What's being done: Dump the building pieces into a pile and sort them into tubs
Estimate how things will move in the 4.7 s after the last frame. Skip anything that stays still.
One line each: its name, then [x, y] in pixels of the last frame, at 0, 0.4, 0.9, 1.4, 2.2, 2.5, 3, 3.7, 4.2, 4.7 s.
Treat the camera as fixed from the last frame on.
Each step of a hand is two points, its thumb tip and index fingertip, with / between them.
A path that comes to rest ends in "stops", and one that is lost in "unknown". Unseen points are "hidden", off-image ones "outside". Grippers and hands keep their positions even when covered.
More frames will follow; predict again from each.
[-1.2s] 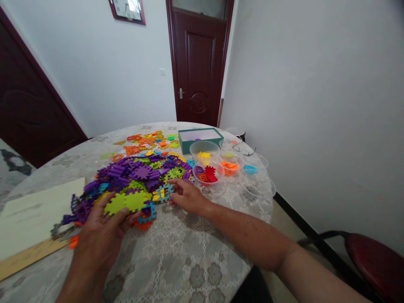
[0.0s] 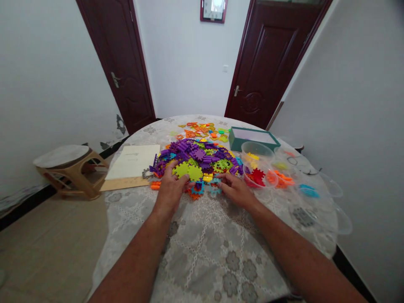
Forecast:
lime green gear pieces: [188, 171] [198, 175] [211, 179] [219, 183] [219, 187] [229, 190] [308, 153] [293, 160] [280, 167] [280, 167]
blue toothed square frame: [213, 187] [213, 194] [213, 194] [213, 194] [213, 194] [213, 194] [213, 194] [213, 194] [212, 194] [208, 195]
blue toothed frame: [198, 189] [199, 188] [201, 187] [203, 187] [198, 184] [203, 185] [207, 190] [197, 176] [198, 180] [208, 188]
left hand: [191, 174]/[180, 161] [201, 177]/[193, 164] [207, 183]/[203, 174] [198, 181]/[201, 176] [199, 188]/[201, 184] [208, 191]/[207, 190] [211, 194]/[212, 188] [198, 178]/[196, 183] [198, 181]/[197, 181] [209, 187]/[209, 183]
right hand: [219, 185]/[216, 179] [216, 182]/[214, 175] [219, 182]/[218, 178] [222, 184]/[222, 183] [223, 186]/[222, 185] [228, 194]/[227, 190] [310, 157]/[307, 153] [279, 160]/[275, 157] [214, 202]/[216, 195] [214, 205]/[209, 194]

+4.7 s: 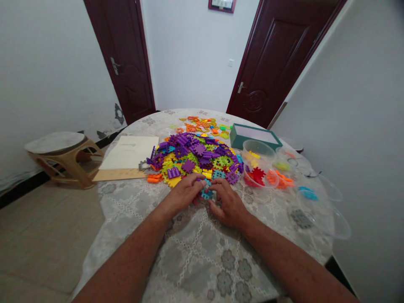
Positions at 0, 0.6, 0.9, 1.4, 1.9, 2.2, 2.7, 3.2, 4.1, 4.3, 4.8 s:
blue toothed square frame: [206, 192] [201, 183] [201, 184] [203, 185] [201, 183] [201, 184] [201, 187] [206, 188] [208, 184] [216, 188] [322, 170]
blue toothed frame: [206, 184] [200, 181] [200, 182] [202, 182] [200, 181] [200, 181] [200, 182] [202, 183] [206, 182] [215, 185] [321, 169]
blue gear piece: [218, 174] [217, 177] [218, 177] [205, 187] [203, 184] [203, 186] [203, 189] [205, 190] [208, 185] [217, 188] [322, 170]
small blue toothed ring: hidden hidden hidden hidden [217, 177] [222, 178] [224, 181] [213, 188] [211, 184] [219, 188] [324, 171]
left hand: [207, 184]/[207, 179] [204, 181]/[202, 173] [205, 182]/[203, 174] [208, 183]/[205, 175] [204, 182]/[202, 174] [203, 180]/[202, 173] [202, 182]/[201, 172] [203, 181]/[201, 172] [216, 190]/[210, 174] [219, 194]/[215, 177] [216, 184]/[210, 178]
right hand: [211, 202]/[207, 191] [222, 184]/[218, 172] [225, 181]/[220, 175] [211, 196]/[207, 194] [221, 185]/[217, 180] [225, 181]/[222, 177] [229, 177]/[227, 174] [218, 185]/[215, 180] [210, 191]/[214, 183] [220, 189]/[219, 179] [322, 169]/[321, 166]

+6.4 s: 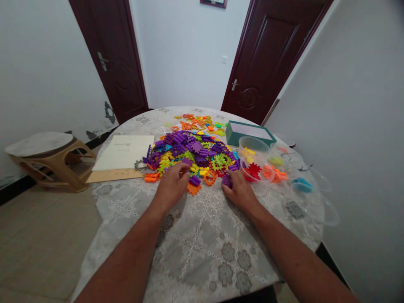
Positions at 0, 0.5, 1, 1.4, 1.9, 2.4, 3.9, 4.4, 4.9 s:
purple ridged block: [195, 180] [197, 181] [210, 182] [216, 186] [249, 130] hidden hidden hidden hidden
purple toothed square piece: [227, 179] [220, 185] [217, 187] [219, 190] [249, 132] hidden hidden hidden hidden
purple ridged block: hidden hidden hidden hidden hidden [231, 168] [220, 177] [216, 175] [235, 165]
left hand: [189, 174]/[191, 169] [193, 185]/[196, 178] [206, 187]/[208, 177] [211, 191]/[214, 182] [205, 185]/[208, 185] [202, 181]/[204, 181] [203, 185]/[206, 181] [204, 188]/[208, 182] [202, 185]/[205, 182]
right hand: [225, 185]/[225, 171] [217, 193]/[215, 176] [218, 191]/[210, 176] [215, 191]/[210, 183] [247, 133]/[246, 131] [232, 156]/[227, 154] [220, 175]/[217, 173] [217, 180]/[213, 173] [237, 167]/[231, 163]

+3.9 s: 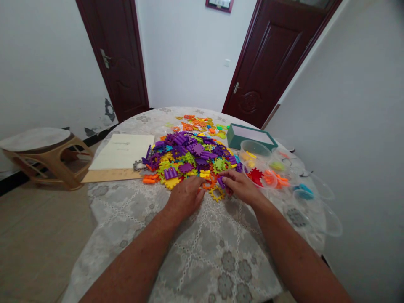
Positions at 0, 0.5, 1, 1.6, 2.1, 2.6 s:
purple ridged block: [222, 181] [217, 179] [237, 169] hidden hidden hidden
left hand: [204, 189]/[206, 185] [205, 192]/[209, 186] [203, 189]/[206, 186] [199, 187]/[202, 184] [195, 185]/[198, 183] [194, 202]/[195, 191]
right hand: [222, 179]/[218, 176] [218, 184]/[214, 176] [239, 171]/[233, 167] [234, 156]/[228, 154] [213, 180]/[212, 177] [218, 182]/[222, 186]

